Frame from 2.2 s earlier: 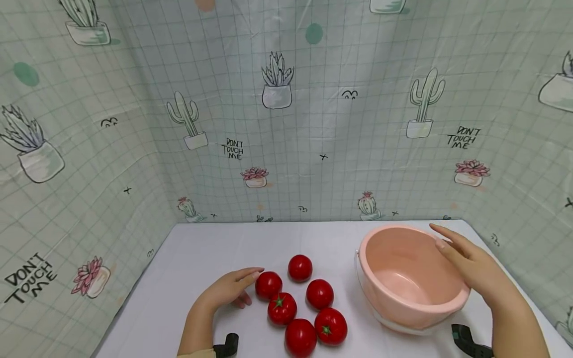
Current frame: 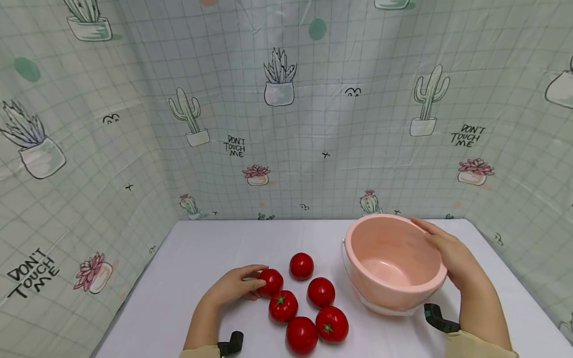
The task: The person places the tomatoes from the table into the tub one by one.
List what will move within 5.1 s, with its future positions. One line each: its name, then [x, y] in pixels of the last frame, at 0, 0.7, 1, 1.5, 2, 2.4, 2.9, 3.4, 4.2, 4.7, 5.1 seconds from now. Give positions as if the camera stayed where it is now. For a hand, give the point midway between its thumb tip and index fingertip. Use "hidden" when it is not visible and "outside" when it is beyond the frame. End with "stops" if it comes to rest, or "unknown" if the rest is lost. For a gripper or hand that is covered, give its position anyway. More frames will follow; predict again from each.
red tomato: [269, 282] [280, 278] [279, 278] [273, 264] [293, 232] [325, 222] [363, 222] [389, 242] [402, 278] [383, 268] [383, 268]
left hand: [271, 273] [274, 267] [282, 271] [276, 257] [294, 226] [326, 214] [365, 216] [393, 239] [405, 277] [409, 274] [410, 264]

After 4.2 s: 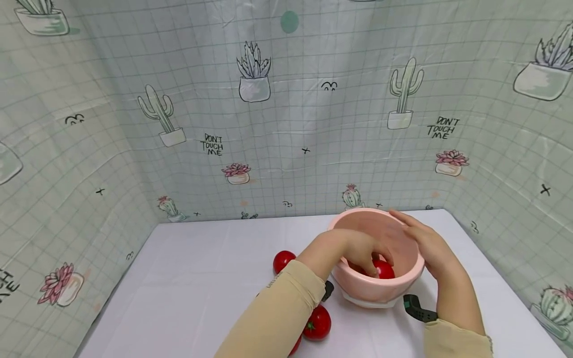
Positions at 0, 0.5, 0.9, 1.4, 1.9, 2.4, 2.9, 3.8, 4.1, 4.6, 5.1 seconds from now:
red tomato: [381, 271] [364, 262] stops
red tomato: [285, 264] [285, 264] [285, 264] [285, 264] [285, 264] [285, 264] [285, 264] [284, 264] [284, 264] [283, 262] [286, 251]
left hand: [384, 270] [388, 267] [389, 258] [351, 222] [305, 234] [290, 248] [286, 254] [286, 256] [286, 256] [287, 255] [288, 245]

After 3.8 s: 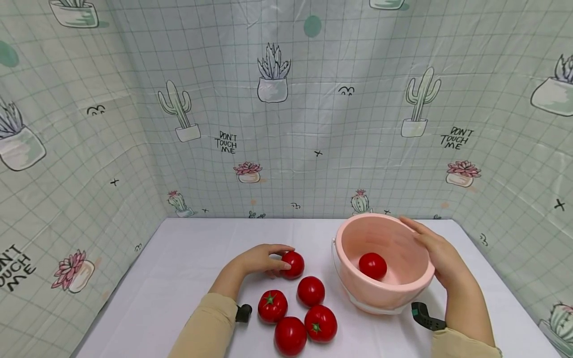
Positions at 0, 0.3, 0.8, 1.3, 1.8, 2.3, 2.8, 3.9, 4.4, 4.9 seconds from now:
red tomato: [292, 265] [292, 265] [292, 263] [296, 252] [304, 235] [317, 223] [346, 215] [384, 247] [388, 259] [386, 282]
left hand: [294, 257] [294, 257] [295, 256] [297, 246] [307, 229] [319, 216] [346, 210] [390, 243] [393, 257] [394, 255]

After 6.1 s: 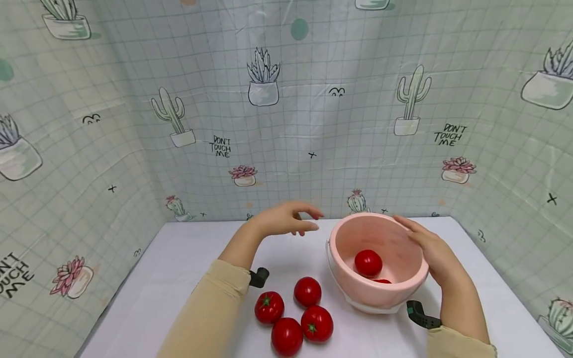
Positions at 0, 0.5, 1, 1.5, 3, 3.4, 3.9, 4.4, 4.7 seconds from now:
red tomato with green stem: [269, 307] [269, 307] [269, 307] [269, 307] [266, 306] [264, 299] [264, 279] [270, 260] [280, 247]
left hand: [323, 223] [275, 261] [266, 288] [268, 293] [270, 297] [267, 290] [267, 272] [273, 253] [282, 241]

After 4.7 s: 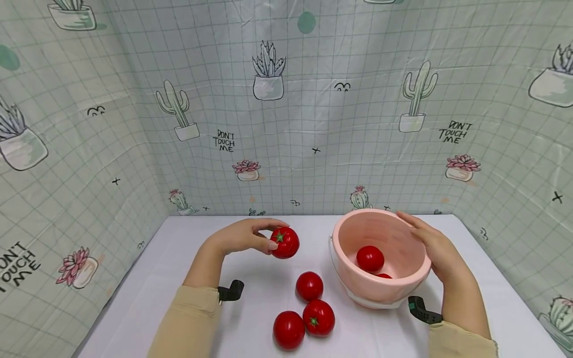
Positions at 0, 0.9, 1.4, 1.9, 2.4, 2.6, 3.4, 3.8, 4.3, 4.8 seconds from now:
red tomato with green stem: [284, 242] [331, 226] [359, 231] [376, 243] [379, 256] [378, 258] [355, 265] stops
left hand: [286, 236] [333, 220] [363, 224] [383, 238] [387, 254] [387, 256] [385, 249] [376, 237] [325, 231] [304, 260]

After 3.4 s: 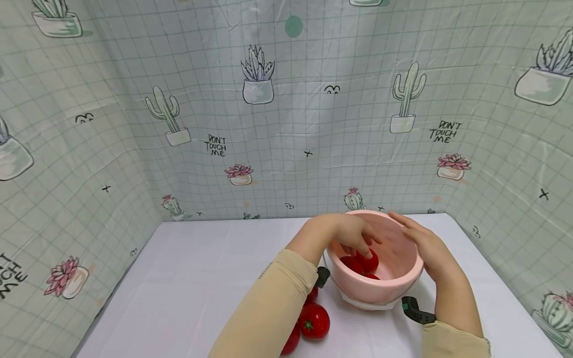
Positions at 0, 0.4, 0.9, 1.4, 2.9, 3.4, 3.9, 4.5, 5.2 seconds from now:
red tomato: [312, 293] [312, 293] [312, 293] [312, 293] [312, 293] [301, 289] [301, 290] [298, 283] [293, 270]
left hand: [377, 250] [369, 238] [317, 234] [298, 263] [305, 279] [305, 281] [305, 281] [301, 274] [298, 262]

